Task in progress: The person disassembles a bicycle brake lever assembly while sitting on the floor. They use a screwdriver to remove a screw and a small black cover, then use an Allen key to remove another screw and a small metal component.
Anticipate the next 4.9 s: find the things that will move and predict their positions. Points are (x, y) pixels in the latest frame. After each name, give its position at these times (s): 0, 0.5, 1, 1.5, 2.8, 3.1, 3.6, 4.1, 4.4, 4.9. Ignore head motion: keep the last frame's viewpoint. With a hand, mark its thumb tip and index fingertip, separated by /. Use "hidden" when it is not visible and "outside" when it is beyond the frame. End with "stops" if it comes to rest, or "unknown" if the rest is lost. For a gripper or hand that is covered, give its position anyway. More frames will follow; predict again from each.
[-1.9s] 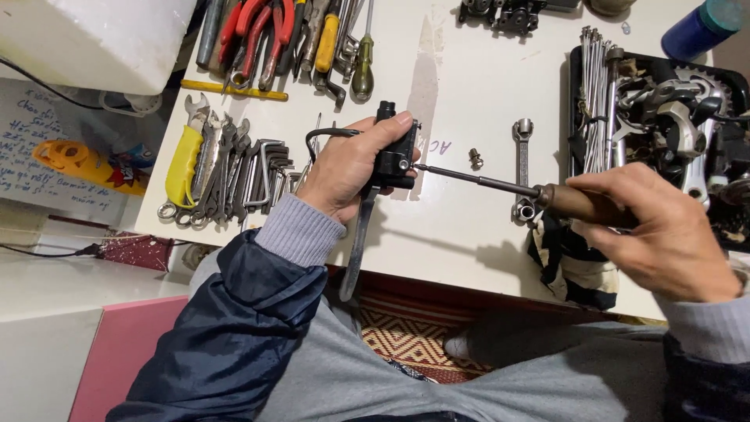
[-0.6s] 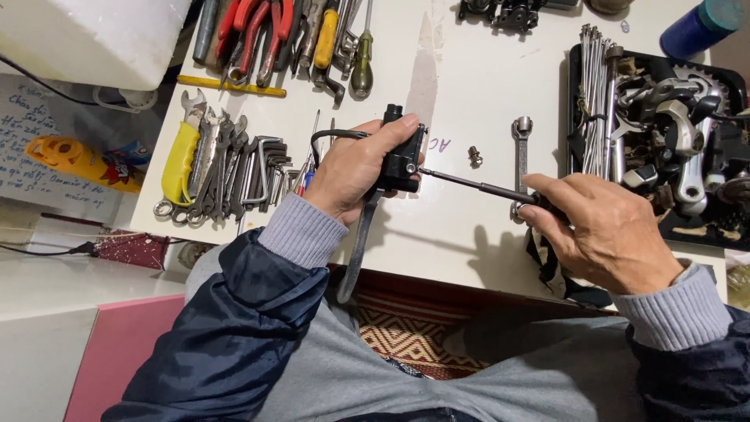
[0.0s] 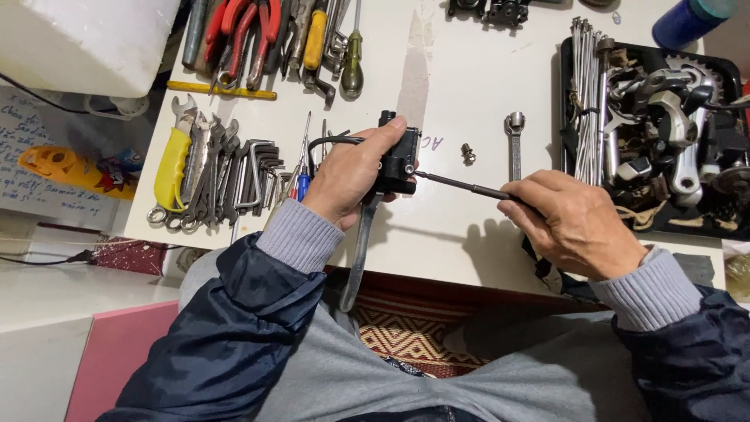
black brake lever assembly: (388, 183) (396, 192) (401, 196) stops
wooden-handled screwdriver: (525, 202) (524, 216) (519, 220) (529, 213) (512, 164) (501, 162) hidden hidden hidden hidden
small screw: (418, 173) (425, 187) (431, 191) (441, 188) (480, 135) (470, 139) hidden hidden hidden (459, 150)
small black reservoir cover: (416, 150) (425, 162) (430, 168) (431, 167) (428, 167) stops
left hand: (402, 121)/(414, 143) (421, 135)/(422, 164) (425, 141)/(427, 167) (423, 139)/(430, 160) (424, 136)/(418, 167) (419, 136)/(414, 168) (419, 136)/(412, 168) (418, 139)/(414, 168) stops
right hand: (503, 207)/(505, 190) (501, 223)/(519, 217) (495, 227)/(500, 216) (505, 222)/(518, 212) (502, 162)/(491, 138) (482, 152)/(475, 133) (476, 134)/(473, 133) (469, 136)/(467, 133) (472, 133)/(469, 129) (465, 156)/(462, 162)

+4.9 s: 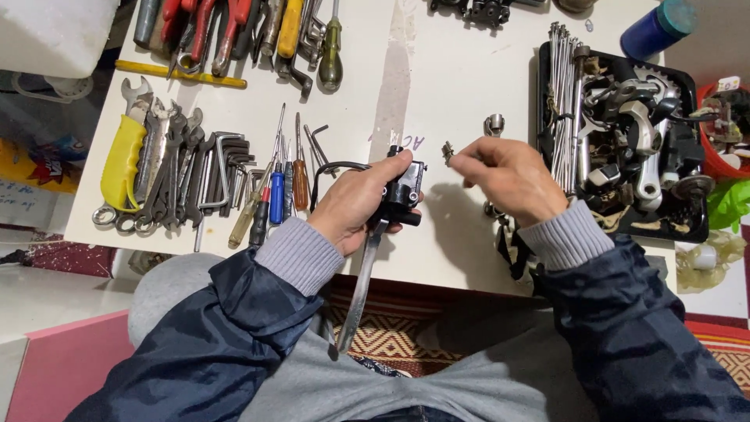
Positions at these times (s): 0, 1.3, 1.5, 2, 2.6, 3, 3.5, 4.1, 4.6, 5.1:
black brake lever assembly: (393, 210) (401, 219) (400, 220) (400, 222) (402, 224) (400, 223) (399, 223) (398, 220) (390, 215) (389, 213)
small screw: hidden (438, 182) (437, 182) (437, 183) (440, 187) (440, 185) (438, 184) (447, 178) (467, 142) (456, 141)
small black reservoir cover: (418, 181) (427, 194) (426, 196) (426, 201) (428, 204) (427, 201) (425, 201) (423, 196) (415, 190) (413, 187)
left hand: (415, 151)/(409, 178) (432, 172)/(422, 193) (433, 178)/(421, 195) (435, 196)/(424, 196) (436, 188)/(427, 198) (437, 181)/(426, 197) (435, 181)/(425, 194) (430, 177)/(420, 193) (423, 169)/(411, 188) (420, 167)/(408, 188)
right hand: (455, 164)/(451, 170) (434, 193)/(436, 176) (434, 182)/(430, 187) (437, 187)/(434, 193) (440, 197)/(441, 186) (438, 186)/(438, 195) (440, 192)/(437, 198) (445, 179)/(443, 175) (480, 146)/(476, 145) (472, 147)/(472, 140)

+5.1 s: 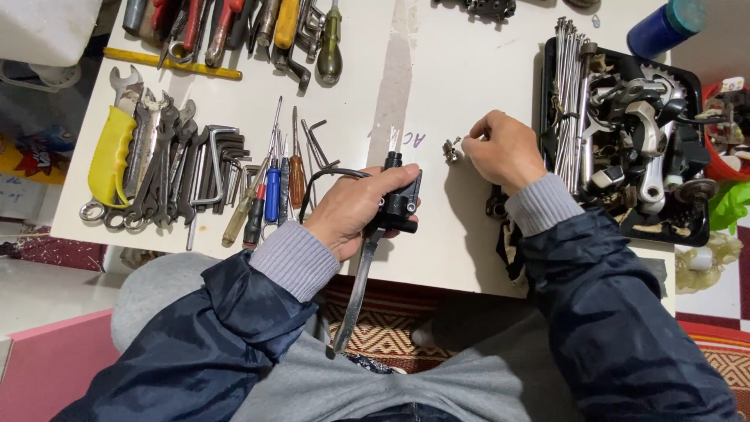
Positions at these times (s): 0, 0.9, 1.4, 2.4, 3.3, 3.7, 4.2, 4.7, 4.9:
black brake lever assembly: (389, 215) (393, 213) (394, 210) (396, 212) (389, 201) (389, 194) stops
wooden-handled screwdriver: hidden (527, 225) (514, 144) stops
small black reservoir cover: (415, 189) (420, 185) (420, 181) (429, 189) (460, 167) (461, 174) (477, 157) (467, 165) (468, 164)
left hand: (422, 168)/(410, 189) (419, 155)/(411, 182) (419, 151)/(413, 179) (424, 155)/(421, 173) (388, 130)/(405, 168) (397, 136)/(405, 164) (387, 129)/(399, 163) (393, 135)/(396, 166) (393, 135)/(394, 166)
right hand: (474, 146)/(475, 138) (517, 169)/(516, 152) (474, 149)/(469, 144) (423, 192)/(425, 163) (462, 176)/(469, 145) (464, 189)/(470, 161) (479, 167)/(487, 143) (469, 182)/(482, 165) (461, 185)/(479, 167)

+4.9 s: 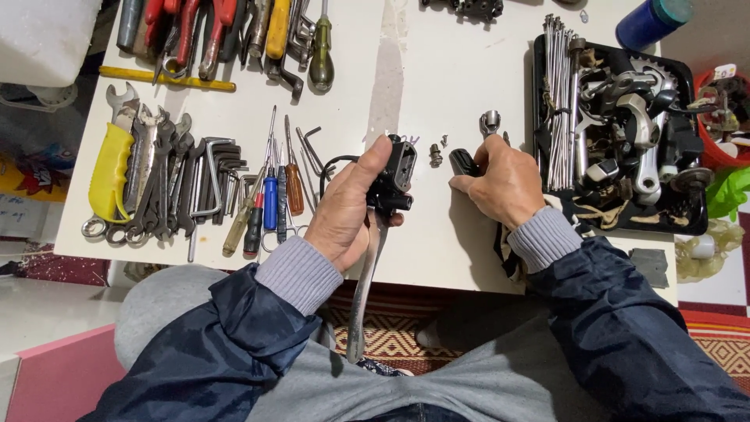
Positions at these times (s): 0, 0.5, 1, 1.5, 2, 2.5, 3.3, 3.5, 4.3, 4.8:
black brake lever assembly: (387, 198) (381, 195) (375, 186) (367, 186) (370, 187) (375, 187) (374, 189) (372, 188) (376, 190) (378, 191)
small black reservoir cover: (463, 163) (458, 160) (462, 151) (462, 151) (462, 151) (462, 151) (459, 153) (451, 164) (446, 136) (453, 123)
short metal banjo bolt: (435, 155) (435, 155) (435, 155) (435, 155) (426, 145) (454, 99) (441, 104) stops
left hand: (385, 139)/(389, 169) (380, 134)/(388, 164) (357, 130)/(387, 158) (353, 125)/(375, 150) (359, 124)/(373, 152) (366, 128)/(382, 155) (367, 131)/(385, 158) (366, 130)/(384, 157) (375, 133)/(389, 161) (377, 133)/(391, 162)
right hand: (457, 184)/(475, 165) (446, 168)/(457, 157) (420, 181)/(418, 186) (435, 175)/(436, 165) (404, 163)/(415, 150) (436, 110)/(455, 101) (456, 168)/(473, 156) (451, 180)/(464, 166) (448, 149)/(455, 127) (459, 134)/(463, 112)

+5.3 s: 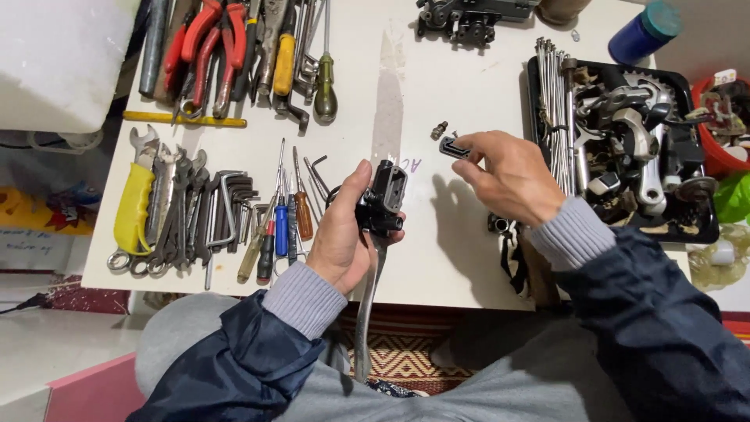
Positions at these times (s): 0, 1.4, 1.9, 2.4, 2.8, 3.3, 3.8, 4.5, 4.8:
black brake lever assembly: (380, 218) (400, 216) (415, 223) (426, 260) (410, 266) (385, 246) (382, 236) (391, 220) (396, 220)
dark L-shaped Allen key: (315, 178) (315, 178) (315, 178) (315, 178) (315, 178) (322, 189) (393, 138) (463, 220) (473, 216)
left hand: (369, 160)/(389, 186) (383, 177)/(407, 185) (428, 188)/(448, 189) (444, 237)/(460, 236) (420, 238)/(429, 241) (382, 196)/(404, 225) (379, 188)/(405, 203) (389, 189)/(400, 173) (400, 196)/(399, 172)
right hand: (457, 163)/(456, 146) (427, 224)/(416, 206) (543, 160)/(538, 165) (420, 192)/(414, 184) (349, 197)/(346, 175) (342, 185)/(346, 187) (419, 143)/(418, 144) (514, 241)/(508, 231) (523, 231)/(520, 228)

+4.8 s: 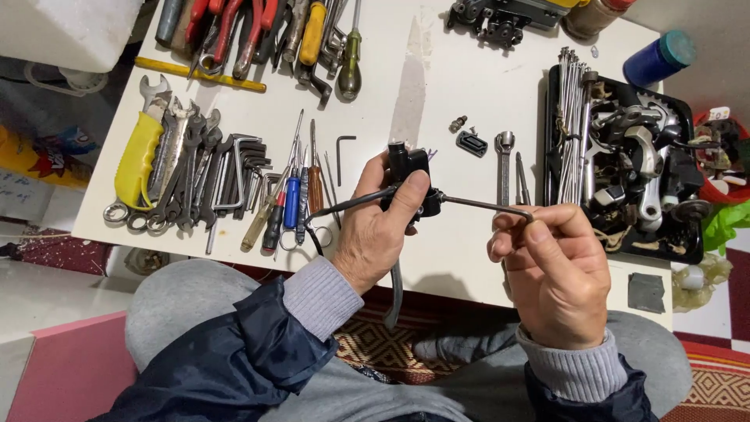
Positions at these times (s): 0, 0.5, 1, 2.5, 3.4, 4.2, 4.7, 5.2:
black brake lever assembly: (408, 204) (412, 203) (425, 214) (425, 218) (416, 226) stops
dark L-shaped Allen key: (490, 206) (489, 215) (492, 240) (489, 234) (501, 230) (495, 241) (486, 238) (476, 241)
left hand: (419, 178)/(414, 157) (440, 194)/(404, 153) (456, 203)/(438, 175) (451, 207)/(437, 185) (432, 171)/(443, 188) (437, 177)/(440, 187) (441, 179)/(439, 178) (445, 189)/(437, 178)
right hand: (534, 228)/(531, 224) (524, 238)/(511, 214) (506, 263)/(485, 258) (502, 239)/(484, 239) (527, 212)/(497, 229) (494, 249)/(475, 236) (480, 251)/(477, 212) (470, 256)/(465, 220)

